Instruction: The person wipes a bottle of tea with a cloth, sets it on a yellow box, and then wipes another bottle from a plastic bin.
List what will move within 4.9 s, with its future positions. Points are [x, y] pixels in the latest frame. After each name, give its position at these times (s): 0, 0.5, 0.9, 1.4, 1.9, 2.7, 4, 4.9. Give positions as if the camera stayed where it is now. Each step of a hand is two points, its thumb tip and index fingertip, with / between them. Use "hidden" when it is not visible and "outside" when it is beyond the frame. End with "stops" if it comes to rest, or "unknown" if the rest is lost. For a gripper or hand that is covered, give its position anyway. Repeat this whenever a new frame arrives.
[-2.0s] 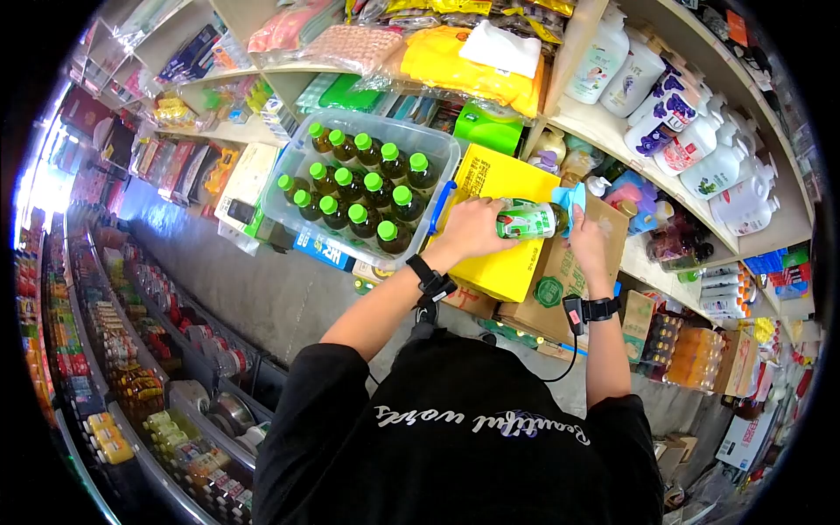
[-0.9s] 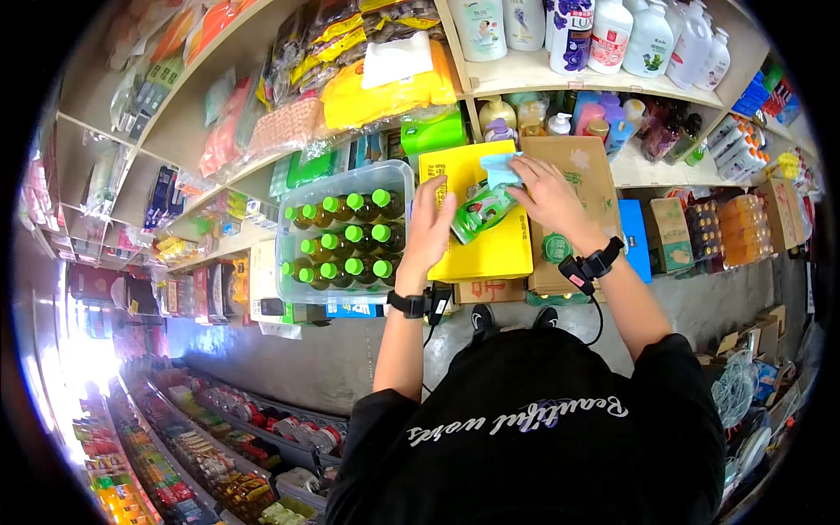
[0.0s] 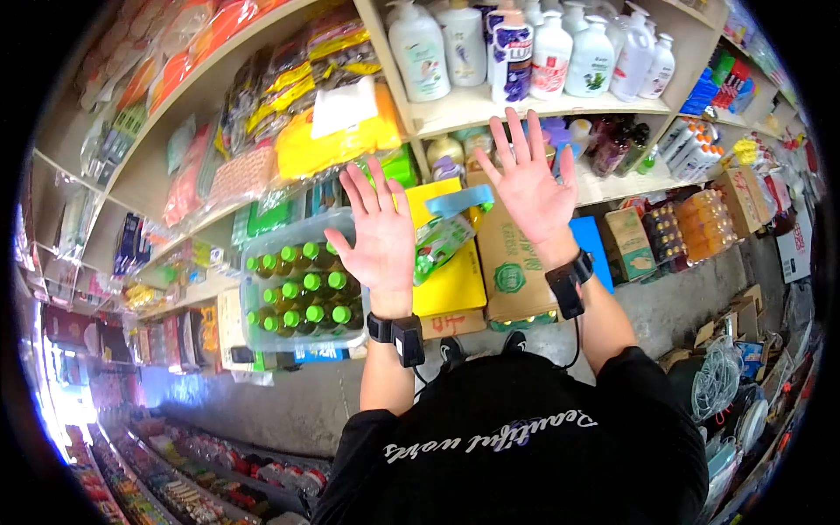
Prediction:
left hand: [321, 225]/[343, 169] [327, 140]/[349, 65] [318, 140]/[331, 66] [310, 114]/[333, 38] [337, 109]/[428, 111] [300, 130]/[337, 104] [475, 185]/[486, 162] [532, 296]/[541, 272]
right hand: [572, 143]/[531, 108] [578, 101]/[540, 46] [510, 114]/[456, 98] [443, 266]/[403, 222] [437, 302]/[377, 226] [446, 255]/[402, 215] [607, 87]/[534, 48] [584, 106]/[528, 70]

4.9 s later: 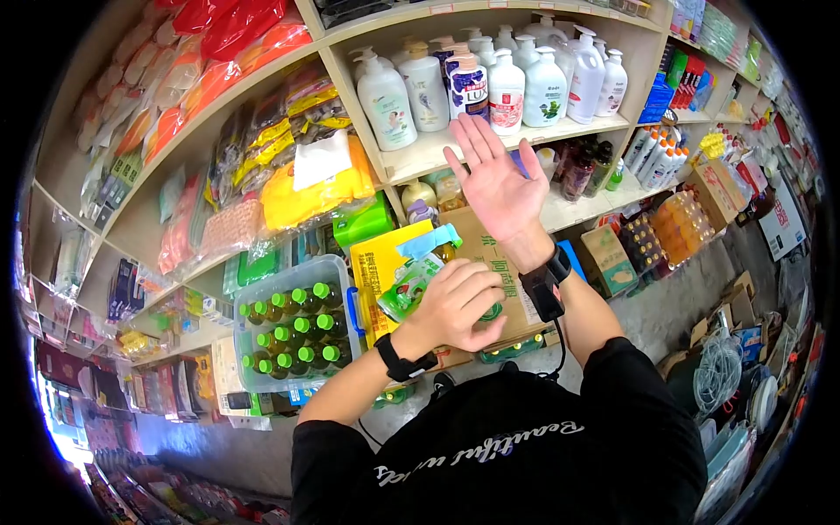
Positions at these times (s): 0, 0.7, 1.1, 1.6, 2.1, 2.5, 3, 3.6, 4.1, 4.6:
light blue cloth: [428, 241] [428, 241] [428, 241] [415, 244] [400, 257] [406, 255] [416, 268] [416, 269] [418, 271] [426, 265]
left hand: [497, 315]/[502, 293] [539, 298]/[511, 298] [505, 298]/[502, 304] [412, 304]/[390, 276] [415, 309]/[393, 284] [415, 307]/[392, 283] [426, 316]/[398, 294] [429, 305]/[400, 291] stops
right hand: [526, 138]/[475, 114] [488, 165]/[464, 112] [486, 148]/[442, 135] [439, 234]/[432, 215] [421, 261]/[417, 254] [422, 264]/[416, 253] [428, 277]/[421, 268] [426, 275]/[419, 267] [427, 277]/[415, 253] [586, 395]/[510, 305]

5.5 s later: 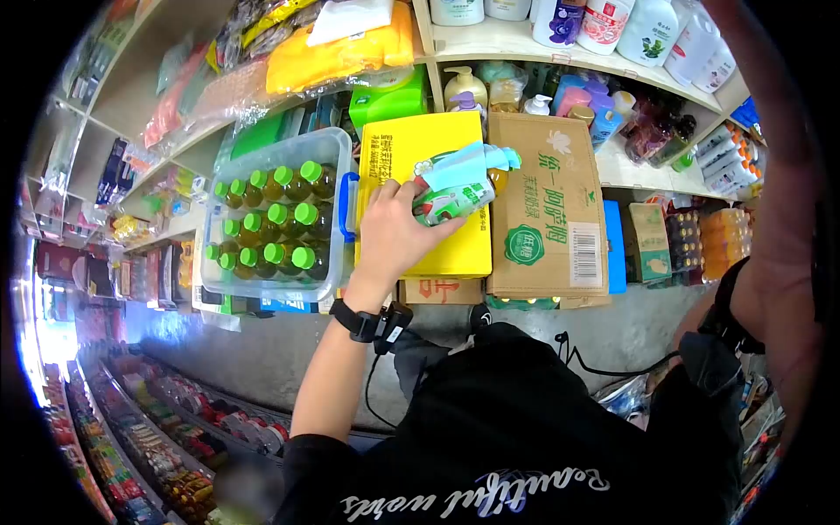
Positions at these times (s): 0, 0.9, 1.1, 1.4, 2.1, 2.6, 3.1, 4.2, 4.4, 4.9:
light blue cloth: [465, 165] [464, 169] [456, 168] [457, 171] [485, 160] [430, 180] [494, 145] [496, 143] [487, 146] [464, 172]
left hand: [455, 221]/[420, 192] [443, 226]/[418, 190] [444, 228]/[416, 189] [433, 241]/[404, 195] [449, 230]/[418, 190] stops

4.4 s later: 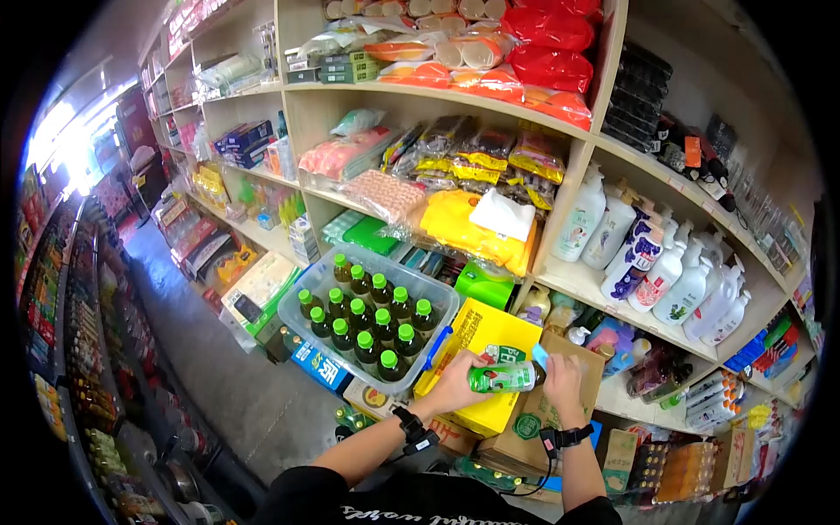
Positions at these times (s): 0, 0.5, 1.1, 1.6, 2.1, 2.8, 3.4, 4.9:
light blue cloth: [541, 356] [527, 367] [523, 356] [526, 354] [552, 350] [552, 350] [542, 348] [523, 371]
right hand: [550, 359]/[551, 360] [530, 378]/[527, 368] [534, 357]/[538, 361] [538, 351]/[541, 362] [601, 414]/[617, 391] [601, 419]/[602, 420] [539, 352]/[546, 337] [536, 401]/[528, 391]

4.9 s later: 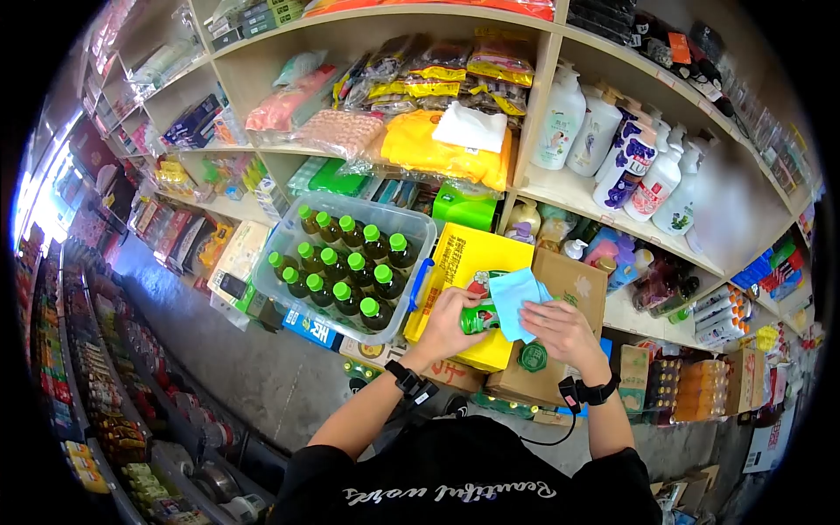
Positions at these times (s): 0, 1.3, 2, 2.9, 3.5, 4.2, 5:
light blue cloth: [517, 301] [564, 285] [512, 309] [510, 305] [536, 296] [535, 302] [540, 303]
right hand: [537, 332]/[527, 322] [601, 283]/[589, 271] [515, 316]/[517, 292] [510, 315]/[510, 305] [546, 286]/[548, 285] [543, 296]/[542, 297] [554, 293]/[551, 301]

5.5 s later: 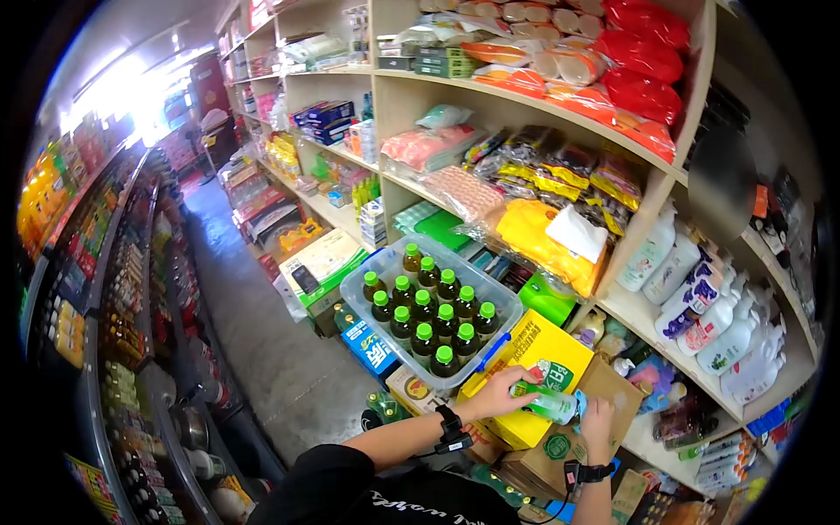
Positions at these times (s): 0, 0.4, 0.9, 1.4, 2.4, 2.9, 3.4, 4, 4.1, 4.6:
light blue cloth: [580, 404] [576, 417] [576, 410] [573, 415] [574, 418] [573, 421] [579, 421] stops
left hand: [536, 397]/[534, 384] [535, 402]/[536, 386] [531, 392]/[534, 382] [533, 392]/[533, 383] [532, 393]/[534, 382] [425, 397]/[432, 405] [347, 468]/[353, 476] [341, 470]/[346, 477] [339, 473]/[344, 480] [331, 487]/[336, 491]

